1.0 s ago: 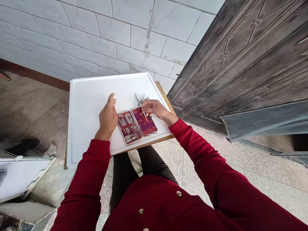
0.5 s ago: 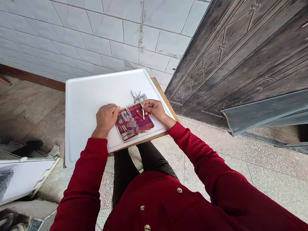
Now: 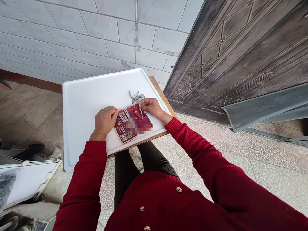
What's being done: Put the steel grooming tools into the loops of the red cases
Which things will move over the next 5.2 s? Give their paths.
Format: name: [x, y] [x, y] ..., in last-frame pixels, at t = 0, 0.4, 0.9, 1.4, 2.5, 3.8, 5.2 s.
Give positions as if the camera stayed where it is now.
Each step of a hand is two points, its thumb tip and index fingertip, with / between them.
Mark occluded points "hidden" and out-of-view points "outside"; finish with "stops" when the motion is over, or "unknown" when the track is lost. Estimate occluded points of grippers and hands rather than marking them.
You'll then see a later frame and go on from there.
thin steel pick: hidden hidden hidden [136, 98] [137, 98] [142, 109] [142, 111]
right hand: [137, 107]/[138, 105] [138, 107]/[136, 107] [140, 111]/[136, 111] [139, 97]/[139, 99] [142, 101]/[141, 101] [143, 113]/[136, 105] [143, 110]/[139, 109]

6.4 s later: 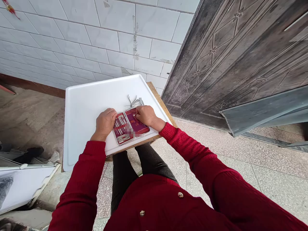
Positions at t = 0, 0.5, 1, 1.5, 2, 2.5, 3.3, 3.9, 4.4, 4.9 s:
slim steel nail file: hidden hidden [129, 104] [135, 105] [138, 111] [138, 112] [140, 112] hidden hidden hidden
right hand: [136, 114]/[137, 114] [138, 104]/[136, 106] [133, 103]/[132, 105] [138, 107]/[133, 102] [138, 111]/[134, 104] [138, 113]/[134, 108] [141, 112]/[137, 109] [140, 100]/[137, 101] [136, 101]/[132, 101] unknown

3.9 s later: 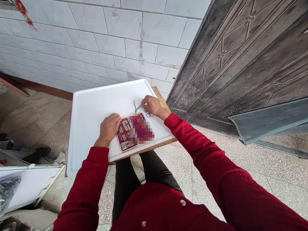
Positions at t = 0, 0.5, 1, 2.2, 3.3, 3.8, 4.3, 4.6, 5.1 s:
steel cuticle nipper: [137, 107] [137, 107] [137, 107] [138, 103] [143, 113] [142, 115] [143, 117] [142, 118] hidden
left hand: [120, 119]/[122, 122] [120, 119]/[122, 122] [120, 119]/[122, 122] [139, 121]/[141, 119] [142, 120]/[141, 122] [141, 120]/[141, 122] [141, 120]/[140, 121] [138, 119]/[138, 119] [127, 115]/[128, 116]

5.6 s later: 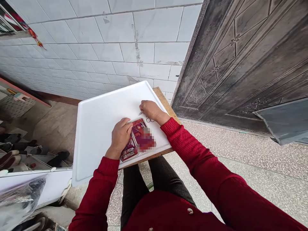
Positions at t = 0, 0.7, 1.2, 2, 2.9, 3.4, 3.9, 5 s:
small steel nail clipper: [141, 112] [140, 111] [138, 112] [137, 120] [135, 122] [138, 121] stops
right hand: [144, 111]/[142, 112] [144, 110]/[144, 113] [141, 112]/[141, 111] [143, 118]/[141, 120] [138, 121]/[139, 123] [140, 123]/[140, 121] [142, 124]/[139, 119] [140, 122]/[139, 122]

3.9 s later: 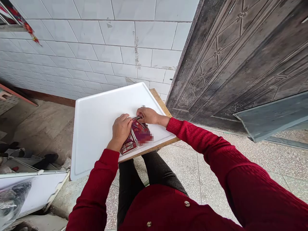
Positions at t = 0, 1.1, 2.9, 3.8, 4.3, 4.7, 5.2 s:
large steel nail clipper: [143, 107] [143, 107] [144, 112] [141, 129] [138, 132] [135, 130] [135, 130]
left hand: [131, 120]/[133, 121] [133, 120]/[136, 120] [123, 121]/[126, 124] [123, 122]/[127, 124] [124, 122]/[127, 125] [123, 122]/[126, 124] [122, 121]/[125, 123]
right hand: [140, 121]/[137, 117] [138, 119]/[137, 118] [142, 113]/[144, 111] [145, 135]/[144, 134] [140, 138]/[142, 135] [136, 132]/[137, 131] [149, 108]/[149, 109]

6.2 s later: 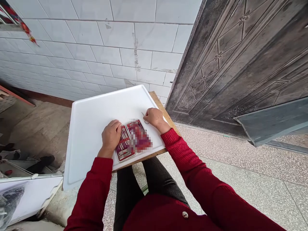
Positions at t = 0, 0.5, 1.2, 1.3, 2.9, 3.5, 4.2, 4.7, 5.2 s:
small steel scissors: [145, 119] [145, 119] [146, 118] [146, 120] [143, 140] stops
left hand: [119, 125]/[122, 126] [119, 125]/[122, 126] [119, 125]/[122, 126] [119, 125]/[123, 127] [122, 126]/[126, 127] [121, 126]/[125, 128] [120, 126]/[123, 128] [117, 126]/[121, 127] [83, 154]/[86, 151]
right hand: [146, 117]/[146, 117] [150, 118]/[150, 119] [148, 122]/[149, 118] [150, 124]/[152, 126] [141, 147]/[145, 142] [148, 148]/[144, 146] [142, 157]/[141, 145] [143, 157]/[141, 146] [143, 157]/[142, 148]

